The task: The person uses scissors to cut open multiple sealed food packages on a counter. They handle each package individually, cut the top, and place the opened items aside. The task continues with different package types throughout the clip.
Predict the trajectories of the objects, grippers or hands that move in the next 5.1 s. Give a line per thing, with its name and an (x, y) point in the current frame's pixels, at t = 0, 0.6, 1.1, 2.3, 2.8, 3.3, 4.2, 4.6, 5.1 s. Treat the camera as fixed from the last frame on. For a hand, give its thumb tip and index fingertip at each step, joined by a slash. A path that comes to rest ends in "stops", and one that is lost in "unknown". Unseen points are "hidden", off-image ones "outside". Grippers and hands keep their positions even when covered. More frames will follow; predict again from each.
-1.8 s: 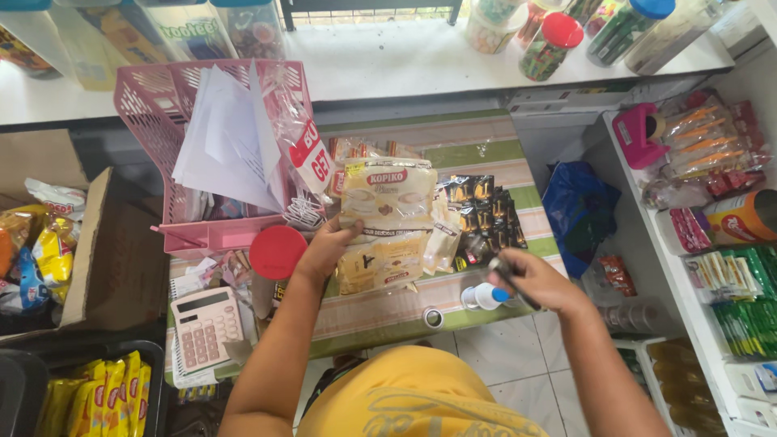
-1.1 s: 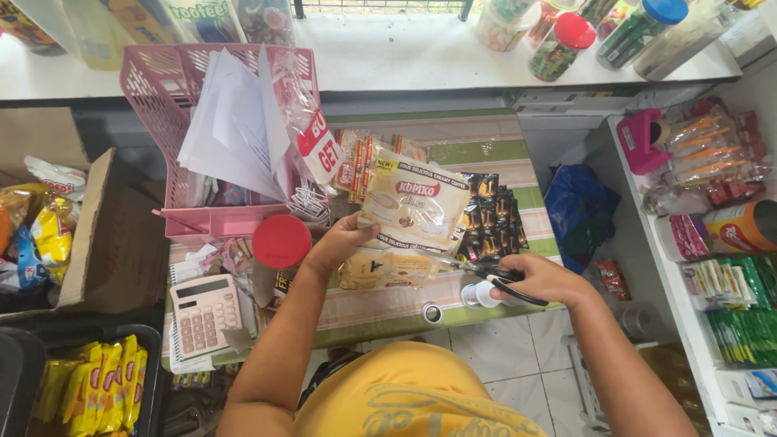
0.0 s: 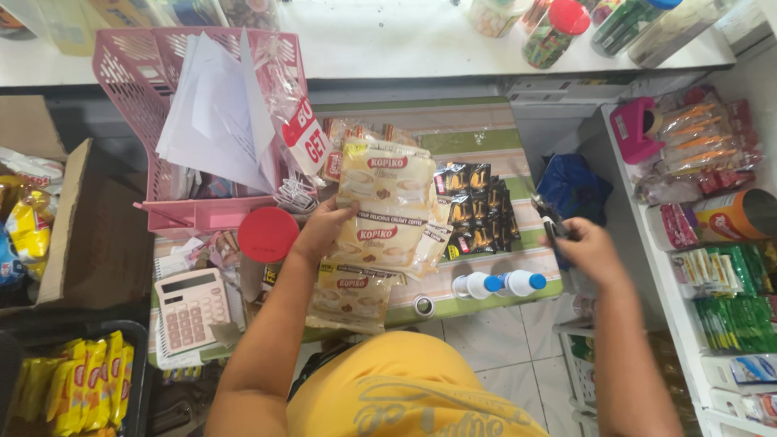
black-handled scissors: (550, 223) (404, 228) (439, 190) (249, 263) (297, 202) (270, 271) (276, 237) (274, 248) (275, 202)
strip of cream Kopiko sachets: (374, 233) (379, 249) (375, 261) (371, 291) (375, 281) (365, 300) (373, 292) (370, 294) (372, 289)
single cream Kopiko sachet: hidden (404, 189) (395, 202) (356, 233) stops
left hand: (355, 202)/(363, 196) (375, 225)/(383, 219) (375, 228)/(382, 220) (358, 261)/(362, 237) (365, 246)/(371, 245) (347, 237)/(359, 228) (360, 242)/(362, 230) (351, 240)/(358, 230) (360, 245)/(362, 231)
right hand: (547, 236)/(549, 230) (417, 245)/(427, 227) (447, 205)/(455, 190) (285, 269)/(270, 240) (319, 231)/(321, 213) (301, 270)/(284, 249) (307, 249)/(300, 227) (298, 259)/(298, 237) (297, 224)/(300, 200)

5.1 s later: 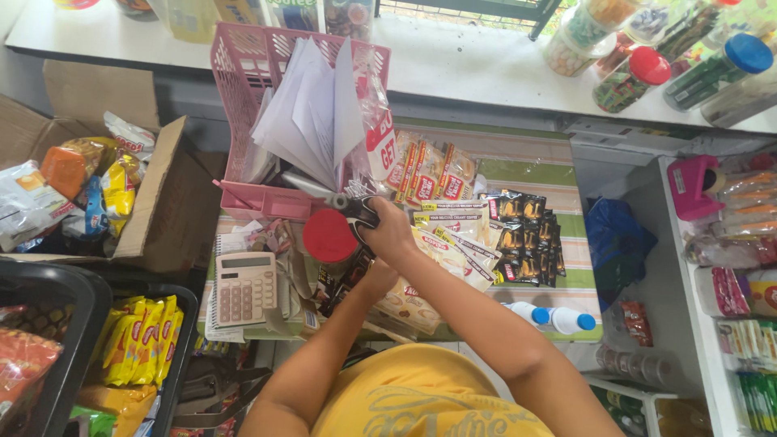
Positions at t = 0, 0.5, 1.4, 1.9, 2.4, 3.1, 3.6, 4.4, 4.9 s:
black-handled scissors: (342, 203) (311, 239) (348, 219) (397, 226) (545, 312) (521, 302) (522, 304) (512, 303) (503, 296)
strip of cream Kopiko sachets: (409, 303) (406, 308) (413, 301) (416, 298) (428, 255) (437, 262) (439, 262) (446, 268) (454, 269)
left hand: (405, 259)/(408, 245) (408, 265)/(410, 248) (411, 268)/(412, 254) (411, 268)/(412, 248) (409, 250)/(410, 214) (418, 252)/(421, 218) (420, 251)/(424, 217) (435, 259)/(441, 224) (445, 261)/(450, 222)
right hand: (358, 227)/(366, 205) (342, 247)/(340, 229) (368, 244)/(369, 235) (398, 238)/(403, 220) (560, 333)/(551, 322) (528, 319)/(523, 312) (527, 320)/(523, 314) (516, 318)/(517, 318) (505, 311)/(509, 315)

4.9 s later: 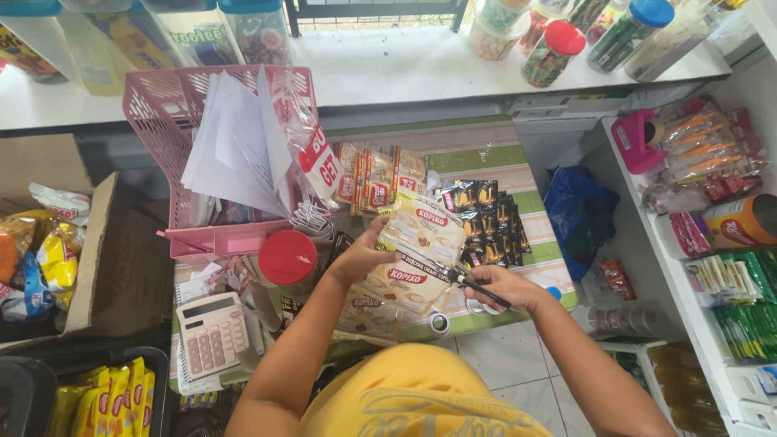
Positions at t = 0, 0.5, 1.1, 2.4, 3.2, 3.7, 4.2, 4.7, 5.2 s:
black-handled scissors: (461, 279) (458, 262) (450, 252) (509, 259) (479, 266) (472, 266) (459, 259) (463, 261) (465, 263)
strip of cream Kopiko sachets: (410, 265) (416, 257) (409, 259) (391, 256) (388, 263) (396, 259) (395, 267) (393, 271) (393, 273)
left hand: (399, 259)/(398, 220) (417, 247)/(424, 212) (412, 241)/(424, 219) (375, 218)/(384, 212) (370, 214)/(385, 213) (380, 211)/(398, 212) (388, 237)/(404, 217) (386, 255)/(405, 228) (384, 256)/(402, 227)
right hand: (465, 294)/(471, 296) (460, 275)/(467, 277) (450, 266)/(457, 274) (522, 282)/(524, 254) (480, 282)/(489, 277) (471, 281)/(481, 278) (459, 276)/(469, 277) (465, 274)/(476, 278) (470, 275)/(476, 280)

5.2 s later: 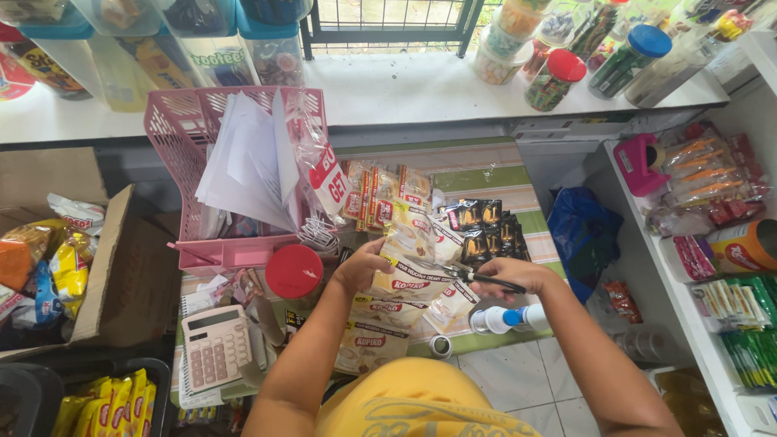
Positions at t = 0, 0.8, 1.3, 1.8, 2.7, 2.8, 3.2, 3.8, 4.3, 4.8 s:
black-handled scissors: (469, 277) (441, 277) (443, 255) (498, 216) (514, 287) (512, 289) (500, 287) (489, 294) (489, 297) (478, 299)
strip of cream Kopiko sachets: (398, 286) (399, 290) (393, 299) (420, 277) (422, 237) (424, 237) (418, 238) (430, 245) (436, 253) (438, 259)
left hand: (389, 269)/(407, 241) (398, 272)/(413, 253) (391, 257)/(394, 231) (386, 268)/(392, 261) (380, 215)/(390, 207) (382, 215)/(394, 210) (377, 217)/(389, 210) (389, 224)/(401, 214) (401, 229)/(408, 219) (407, 276)/(418, 230)
right hand: (474, 289)/(480, 295) (439, 290)/(451, 294) (432, 273)/(437, 259) (468, 239)/(479, 232) (521, 306)/(511, 299) (519, 310)/(510, 302) (509, 309)/(503, 304) (516, 315)/(490, 313) (500, 320)/(499, 317) (486, 317)/(484, 316)

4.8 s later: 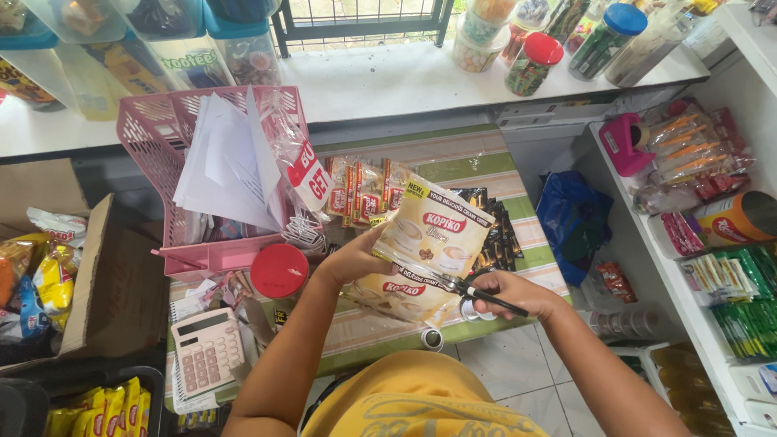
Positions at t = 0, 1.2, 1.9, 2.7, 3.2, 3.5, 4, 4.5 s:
black-handled scissors: (466, 290) (445, 254) (426, 231) (446, 259) (465, 246) (477, 260) (480, 259) (509, 231)
strip of cream Kopiko sachets: (425, 252) (420, 248) (399, 258) (408, 246) (415, 252) (419, 246) (424, 252) (429, 258)
Great Taste coffee sachet: hidden hidden hidden (409, 253) (413, 256) (379, 233) (400, 224) (377, 194)
left hand: (394, 271)/(403, 224) (407, 244)/(424, 222) (390, 233)/(401, 213) (393, 263)/(398, 232) (392, 244)/(390, 230) (366, 226)/(363, 215) (379, 210)/(386, 197) (391, 209)/(404, 222)
right hand: (475, 308)/(474, 306) (453, 267)/(457, 272) (422, 255)/(420, 234) (440, 268)/(433, 249) (440, 266)/(453, 257) (458, 267)/(463, 259) (459, 277)/(470, 267) (473, 253)/(485, 240)

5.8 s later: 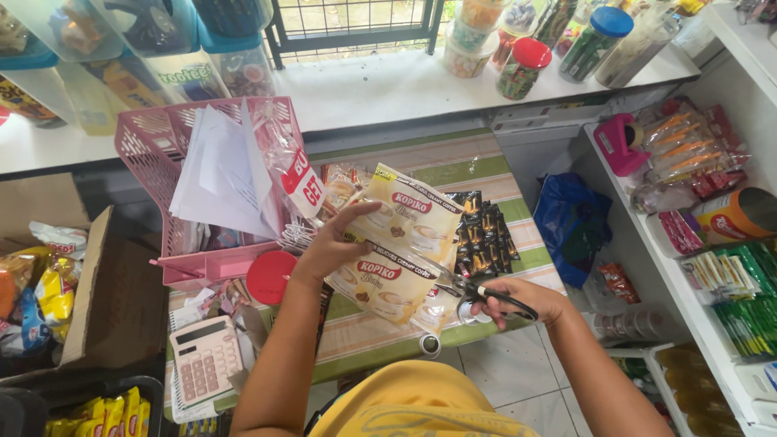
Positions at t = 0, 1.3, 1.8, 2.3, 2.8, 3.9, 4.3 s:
black-handled scissors: (474, 290) (458, 300) (461, 303) (446, 296) (490, 270) (525, 276) (513, 279)
strip of cream Kopiko sachets: (395, 243) (415, 282) (418, 285) (420, 288) (408, 279) (410, 265) (412, 275)
left hand: (367, 253)/(378, 207) (387, 281)/(400, 244) (391, 289)/(403, 251) (397, 292)/(413, 251) (382, 268)/(386, 237) (384, 269)/(390, 249) (393, 279)/(407, 264)
right hand: (485, 304)/(475, 312) (459, 316)/(461, 323) (459, 323)/(463, 322) (454, 309)/(445, 301) (499, 277)/(492, 272) (528, 289)/(535, 287) (463, 260)/(457, 229)

